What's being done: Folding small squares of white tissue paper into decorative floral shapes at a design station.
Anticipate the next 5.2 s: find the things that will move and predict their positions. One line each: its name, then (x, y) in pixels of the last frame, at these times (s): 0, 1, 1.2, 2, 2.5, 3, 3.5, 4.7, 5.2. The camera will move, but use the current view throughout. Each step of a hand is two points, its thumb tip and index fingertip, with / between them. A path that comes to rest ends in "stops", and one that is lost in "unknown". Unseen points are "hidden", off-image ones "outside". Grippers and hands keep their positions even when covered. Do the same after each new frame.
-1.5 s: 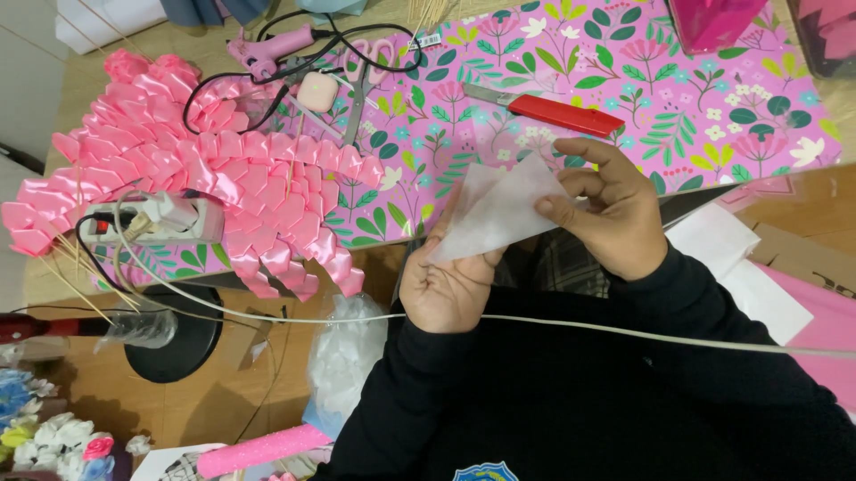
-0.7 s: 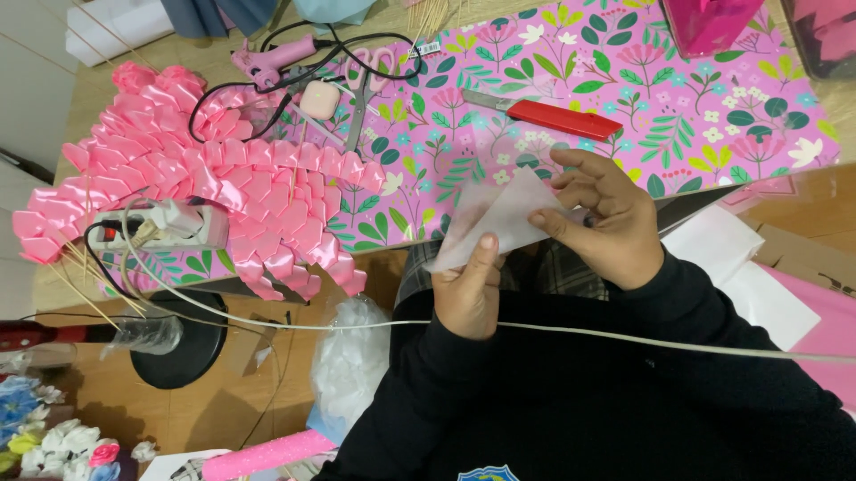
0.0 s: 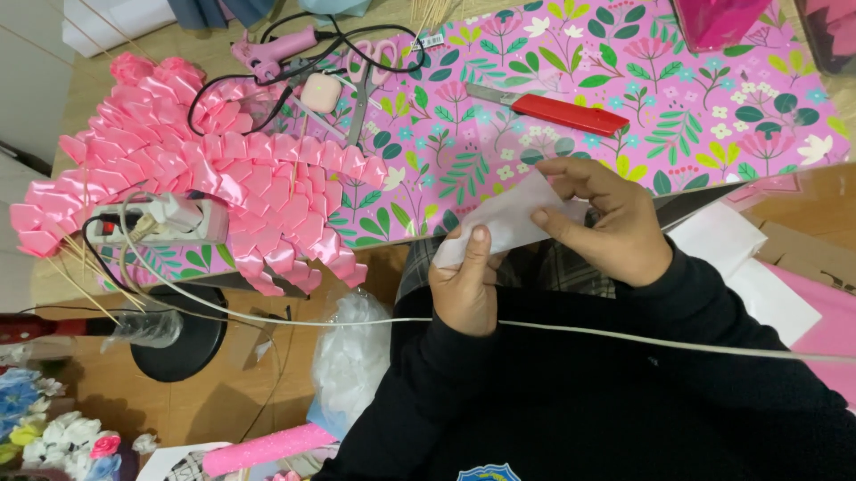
white tissue paper square: (511, 218) (498, 207) (490, 198) (522, 191) (509, 225) (515, 209) (533, 217) stops
left hand: (485, 225)/(485, 209) (474, 219)/(453, 189) (472, 202)/(441, 165) (506, 221)/(484, 195) (504, 221)/(489, 201) (509, 223)/(480, 201) (529, 231)/(509, 224) (524, 239)/(513, 217) (538, 249)/(535, 235)
right hand: (537, 217)/(543, 168) (647, 206)/(534, 161) (513, 263)/(520, 214) (521, 219)/(525, 191) (524, 208)/(526, 203) (530, 226)/(522, 203) (538, 230)/(559, 196) (540, 238)/(541, 236) (542, 240)/(544, 227)

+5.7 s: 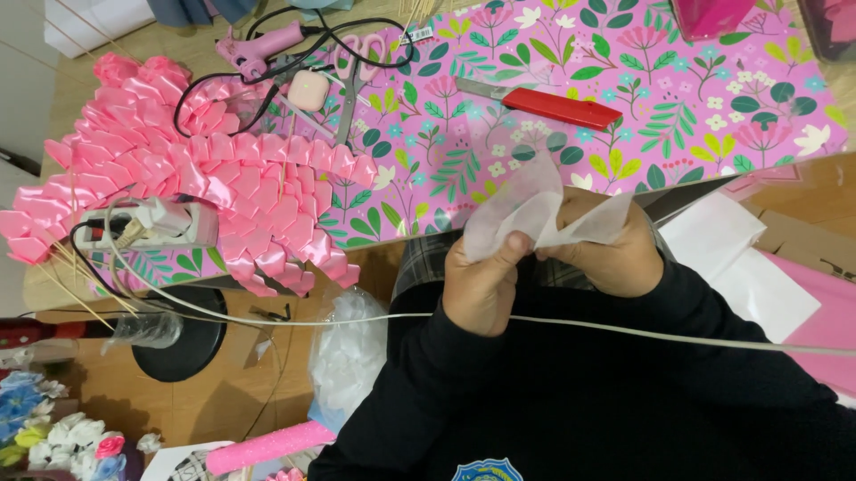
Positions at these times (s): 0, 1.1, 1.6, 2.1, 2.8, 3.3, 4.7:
white tissue paper square: (535, 214) (539, 212) (538, 220) (569, 230) (554, 249) (554, 280) (497, 221)
left hand: (523, 231)/(514, 192) (534, 236)/(526, 238) (528, 235)/(516, 243) (544, 247)/(541, 246) (539, 254)/(538, 249) (540, 250)/(544, 255) (535, 229)/(524, 216)
right hand: (544, 237)/(546, 241) (543, 240)/(558, 236) (542, 244)/(537, 239) (545, 248)/(547, 237) (544, 260)/(555, 254) (553, 259)/(559, 264) (533, 216)/(536, 221)

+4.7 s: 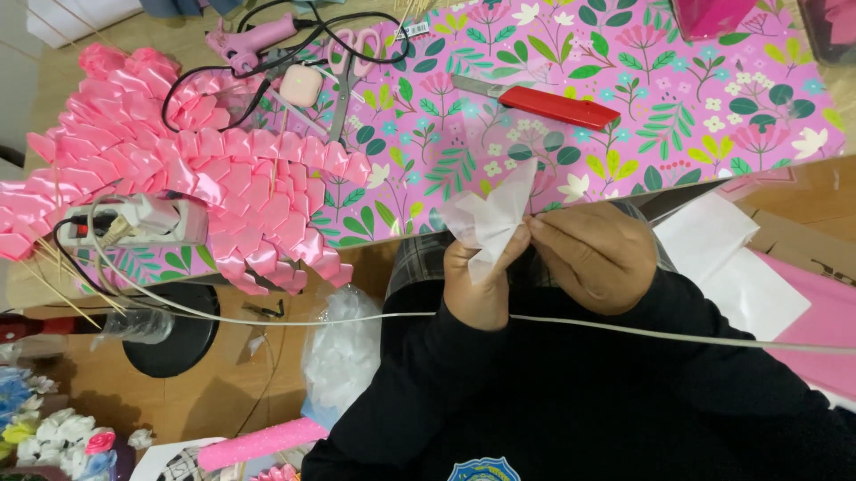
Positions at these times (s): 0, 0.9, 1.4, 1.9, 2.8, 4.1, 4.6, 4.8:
white tissue paper square: (492, 220) (515, 219) (516, 195) (509, 206) (473, 207) (482, 208) (494, 198) (522, 195)
left hand: (530, 228)/(520, 215) (543, 231)/(530, 207) (544, 208)/(534, 194) (541, 213)/(520, 178) (503, 215)/(488, 183) (511, 218)/(497, 181) (521, 219)/(510, 201) (541, 221)/(531, 207)
right hand: (529, 215)/(532, 221) (552, 238)/(549, 243) (552, 197)/(551, 196) (569, 197)/(560, 187) outside (726, 13)/(729, 18) (595, 153)/(585, 148) (571, 221)/(549, 230)

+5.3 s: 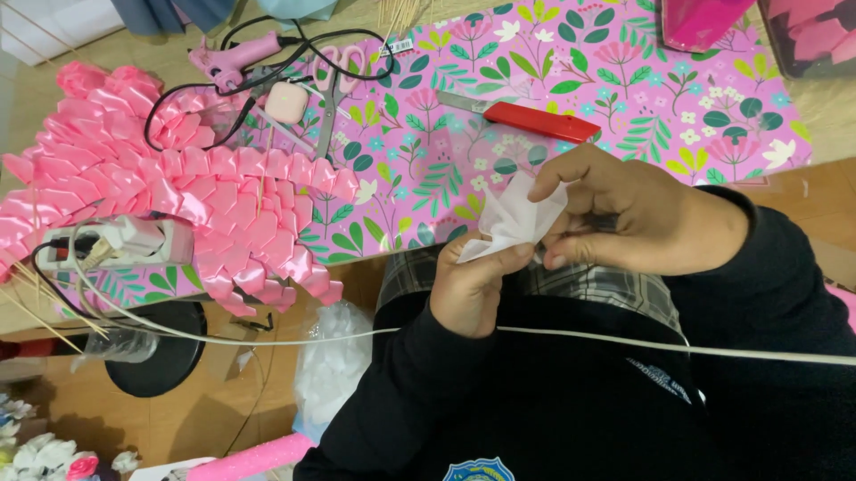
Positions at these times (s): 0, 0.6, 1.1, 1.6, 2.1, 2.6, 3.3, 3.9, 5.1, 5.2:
white tissue paper square: (515, 219) (527, 224) (552, 258) (565, 279) (546, 252) (520, 246) (504, 245) (503, 237) (537, 233) (543, 242)
left hand: (528, 249)/(517, 241) (534, 255)/(532, 248) (550, 282)/(547, 273) (545, 295)/(519, 251) (536, 276)/(515, 255) (520, 264)/(512, 256) (524, 265)/(524, 241) (524, 263)/(525, 235) (515, 256)/(509, 245) (521, 264)/(514, 254)
right hand: (557, 260)/(535, 195) (555, 252)/(533, 194) (579, 267)/(553, 197) (564, 277)/(537, 213) (556, 261)/(551, 200) (551, 252)/(550, 194) (538, 257)/(558, 200) (542, 274)/(535, 225) (536, 262)/(539, 211) (534, 256)/(549, 191)

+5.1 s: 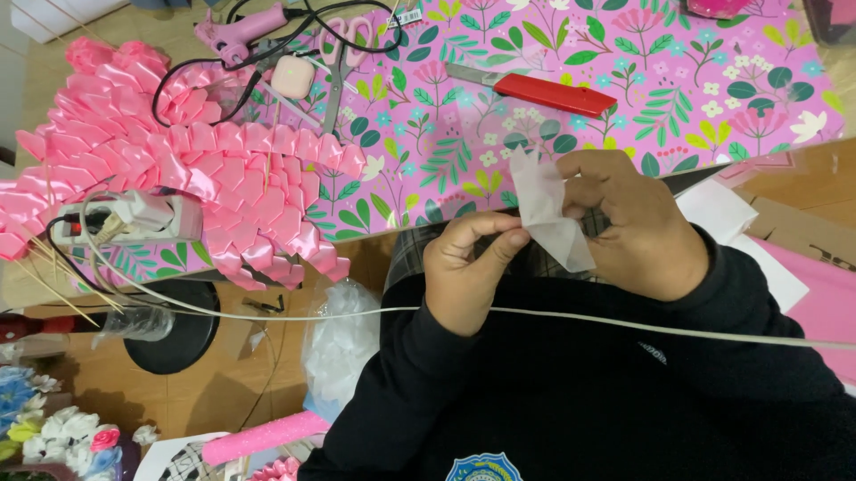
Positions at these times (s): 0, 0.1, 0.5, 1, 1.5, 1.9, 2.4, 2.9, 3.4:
white tissue paper square: (547, 211) (553, 220) (574, 219) (573, 242) (574, 266) (570, 262) (567, 261) (568, 262) (548, 250)
left hand: (524, 235)/(517, 224) (529, 242)/(522, 232) (551, 265)/(547, 241) (545, 266)/(543, 254) (540, 269)/(539, 274) (546, 261)/(554, 265) (546, 259)/(552, 256) (551, 268)/(548, 267) (538, 275)/(540, 266)
right hand: (545, 242)/(549, 188) (543, 235)/(560, 166) (551, 242)/(582, 141) (553, 258)/(601, 124) (559, 225)/(601, 134) (569, 279)/(617, 121) (563, 269)/(562, 249) (556, 274)/(563, 260) (558, 274)/(553, 225)

